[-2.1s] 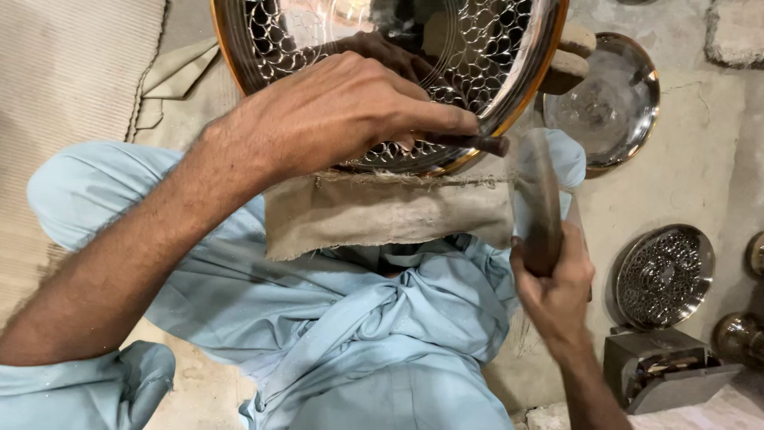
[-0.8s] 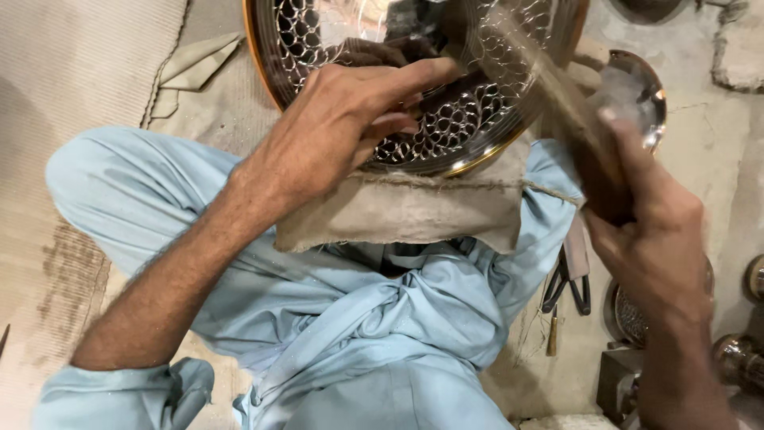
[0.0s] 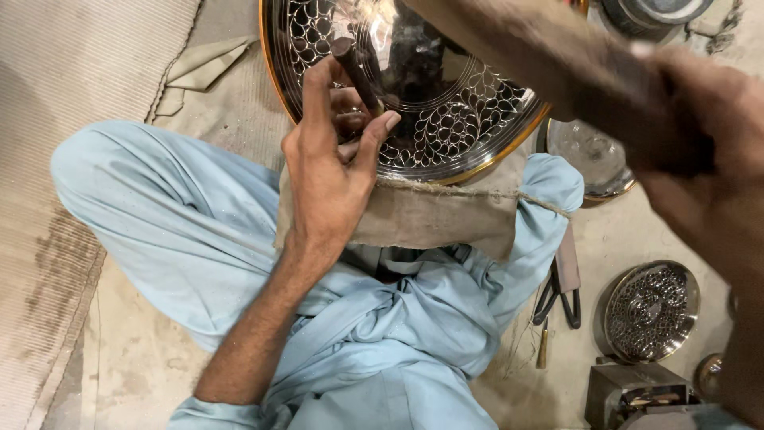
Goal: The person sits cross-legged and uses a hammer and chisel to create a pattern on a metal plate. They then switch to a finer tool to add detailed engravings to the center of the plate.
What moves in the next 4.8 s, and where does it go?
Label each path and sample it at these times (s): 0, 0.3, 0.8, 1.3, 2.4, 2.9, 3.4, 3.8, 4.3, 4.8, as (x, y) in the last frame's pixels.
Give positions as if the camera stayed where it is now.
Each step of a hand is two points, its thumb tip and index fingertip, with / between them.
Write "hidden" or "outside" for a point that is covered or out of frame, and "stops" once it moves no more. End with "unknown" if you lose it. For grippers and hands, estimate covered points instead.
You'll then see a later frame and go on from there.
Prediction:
dark metal chisel: (362, 79) (351, 82) (359, 80) (392, 82) (468, 118) (400, 80) (387, 84) (369, 88) (356, 101) (358, 105)
flat wooden mallet stick: (555, 62) (583, 14) (583, 1) (676, 38) (684, 127) (599, 121) (676, 39) (581, 8) (567, 14) (436, 37)
left hand: (391, 116)/(348, 62) (385, 114)/(339, 63) (392, 116)/(352, 62) (414, 116)/(386, 40) (418, 144)/(474, 92) (410, 124)/(394, 54) (402, 123)/(375, 57) (399, 122)/(364, 74) (396, 127)/(348, 93) (393, 122)/(339, 84)
right hand: (626, 140)/(655, 67) (618, 79)/(628, 3) (643, 60)/(637, 24) (685, 100)/(692, 92) (616, 193)/(661, 140) (600, 199)/(637, 138) (633, 105)/(637, 30) (618, 52)/(582, 1) (621, 47)/outside (626, 60)/outside

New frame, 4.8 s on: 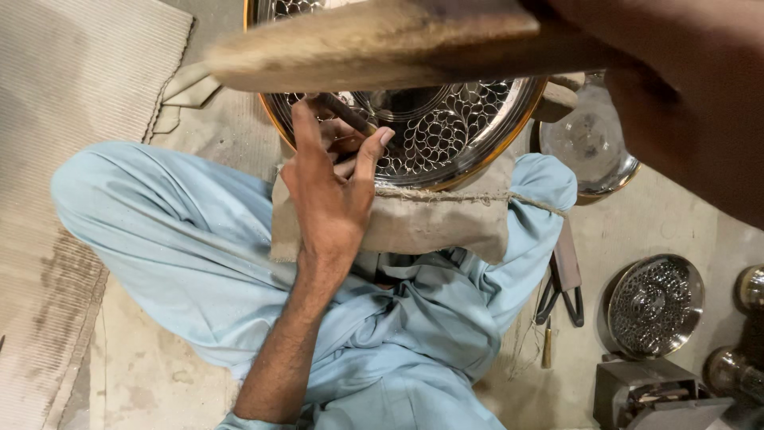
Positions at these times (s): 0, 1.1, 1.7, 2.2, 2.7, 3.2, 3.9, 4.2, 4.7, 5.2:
dark metal chisel: (349, 116) (399, 90) (452, 117) (479, 136) (487, 168) (482, 177) (474, 154) (463, 96) (477, 128) (472, 123)
flat wooden mallet stick: (418, 48) (650, 40) (561, 114) (562, 175) (605, 188) (602, 240) (603, 247) (609, 228) (634, 143) (572, 136)
left hand: (383, 130)/(329, 96) (406, 131)/(389, 73) (425, 147)/(458, 88) (433, 143)/(482, 116) (456, 143)/(504, 149) (431, 143)/(496, 156) (428, 135)/(470, 136) (429, 129)/(476, 80) (433, 143)/(492, 110) (427, 134)/(488, 104)
right hand: (603, 64)/(557, 5) (614, 82)/outside (628, 180)/(650, 124) (560, 234)/(601, 183) (556, 234)/(608, 208) (553, 246)/(576, 235) (545, 250)/(575, 225) (544, 259)/(592, 229) (555, 220)/(579, 213) (568, 208)/(596, 186)

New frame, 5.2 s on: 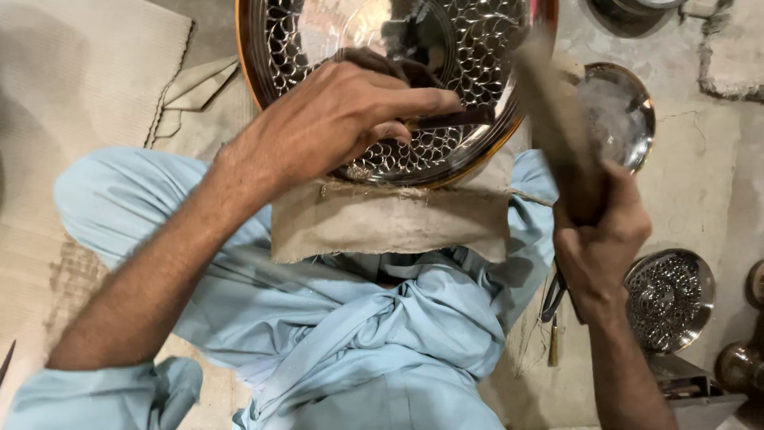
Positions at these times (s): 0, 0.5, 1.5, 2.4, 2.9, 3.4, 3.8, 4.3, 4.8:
dark metal chisel: (454, 118) (422, 86) (343, 71) (378, 65) (413, 75) (444, 111) (461, 103) (467, 130) (460, 109)
flat wooden mallet stick: (561, 131) (549, 78) (620, 11) (477, 11) (516, 46) (604, 145) (594, 119) (610, 175) (686, 132)
left hand: (411, 131)/(467, 98) (398, 123)/(423, 65) (374, 106)/(335, 51) (390, 110)/(369, 45) (392, 117)/(405, 60) (403, 139)/(451, 92) (421, 128)/(467, 83) (417, 118)/(481, 110) (410, 117)/(462, 91)
right hand: (560, 204)/(586, 180) (606, 146)/(635, 90) (607, 48)/outside (601, 71)/outside (623, 115)/(618, 25) (579, 173)/(609, 157) (565, 214)/(616, 170) (555, 208)/(585, 196) (566, 183)/(608, 160)

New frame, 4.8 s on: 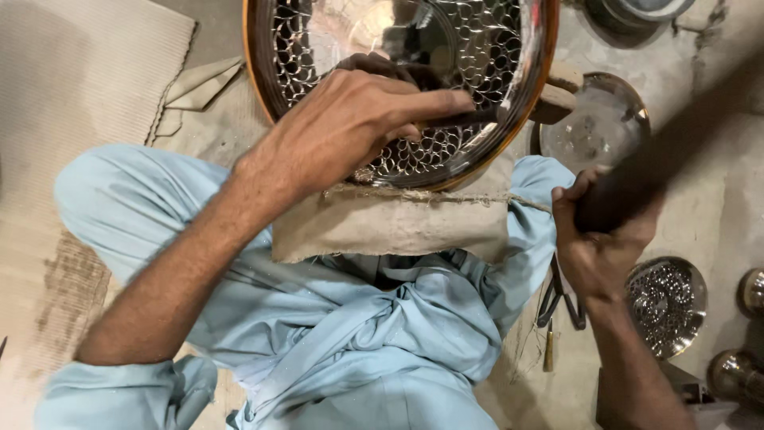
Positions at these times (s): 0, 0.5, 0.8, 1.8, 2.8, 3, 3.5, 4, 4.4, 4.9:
dark metal chisel: (460, 118) (414, 67) (406, 61) (367, 64) (447, 91) (461, 95) (462, 123) (466, 129) (462, 99) (480, 134)
flat wooden mallet stick: (674, 146) (635, 52) (649, 42) outside (538, 65) (608, 139) (553, 138) (548, 144) (582, 145) (617, 177)
left hand: (411, 124)/(462, 101) (398, 113)/(407, 48) (392, 108)/(391, 45) (387, 98)/(358, 33) (394, 123)/(442, 59) (417, 130)/(464, 76) (420, 132)/(475, 98) (422, 137)/(480, 105) (427, 132)/(474, 76) (435, 123)/(489, 110)
right hand: (560, 192)/(601, 171) (620, 105)/(656, 41) (611, 104)/(630, 10) (593, 24)/outside (621, 145)/(643, 94) (592, 156)/(604, 130) (569, 190)/(588, 175) (557, 212)/(577, 191) (561, 220)/(587, 185) (547, 226)/(577, 208)

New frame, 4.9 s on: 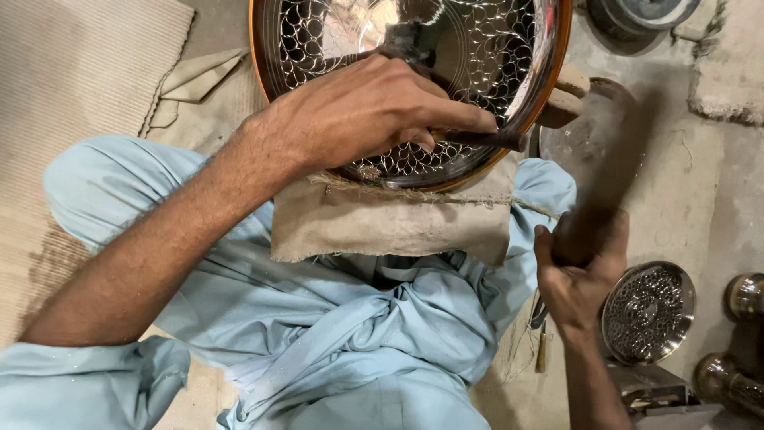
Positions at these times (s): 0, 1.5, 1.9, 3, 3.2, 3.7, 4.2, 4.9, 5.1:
dark metal chisel: (480, 139) (423, 70) (440, 77) (472, 146) (472, 150) (463, 156) (461, 143) (370, 75) (367, 75)
flat wooden mallet stick: (609, 185) (719, 63) (611, 59) (547, 168) (617, 209) (538, 222) (529, 193) (599, 69) (572, 35)
left hand: (435, 126)/(490, 116) (414, 114)/(419, 44) (416, 121)/(437, 47) (435, 131)/(478, 127) (426, 122)/(489, 126) (425, 132)/(478, 134) (420, 128)/(465, 120) (380, 124)/(358, 53) (376, 119)/(359, 53)
right hand: (540, 232)/(569, 215) (654, 131)/(683, 92) (644, 125)/(656, 42) (549, 220)/(572, 202) (543, 225)/(578, 204) (527, 242)/(540, 232) (526, 254)/(551, 221) (587, 152)/(629, 72) (604, 118)/(629, 14)

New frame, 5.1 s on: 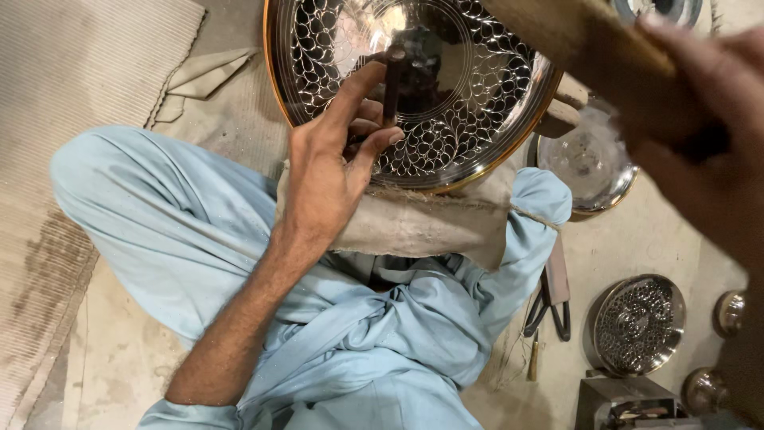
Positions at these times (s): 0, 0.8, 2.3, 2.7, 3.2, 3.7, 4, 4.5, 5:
dark metal chisel: (392, 88) (382, 88) (344, 105) (349, 106) (362, 89) (376, 86) (395, 87) (426, 97) (463, 127)
flat wooden mallet stick: (597, 60) (472, 21) (562, 3) (487, 21) (535, 4) (624, 17) (504, 36) (535, 71) (558, 133)
left hand: (397, 131)/(386, 67) (389, 127)/(370, 66) (381, 128)/(329, 80) (383, 126)/(335, 79) (393, 124)/(353, 72) (401, 128)/(364, 70) (409, 130)/(378, 69) (411, 135)/(421, 71) (419, 153)/(470, 105)
right hand: (623, 141)/(656, 44) (626, 55)/outside (595, 39)/outside (622, 48)/(568, 6) (609, 33)/(540, 6) (644, 35)/outside (641, 74)/(621, 37) (637, 134)/(628, 56) (611, 196)/(633, 147)

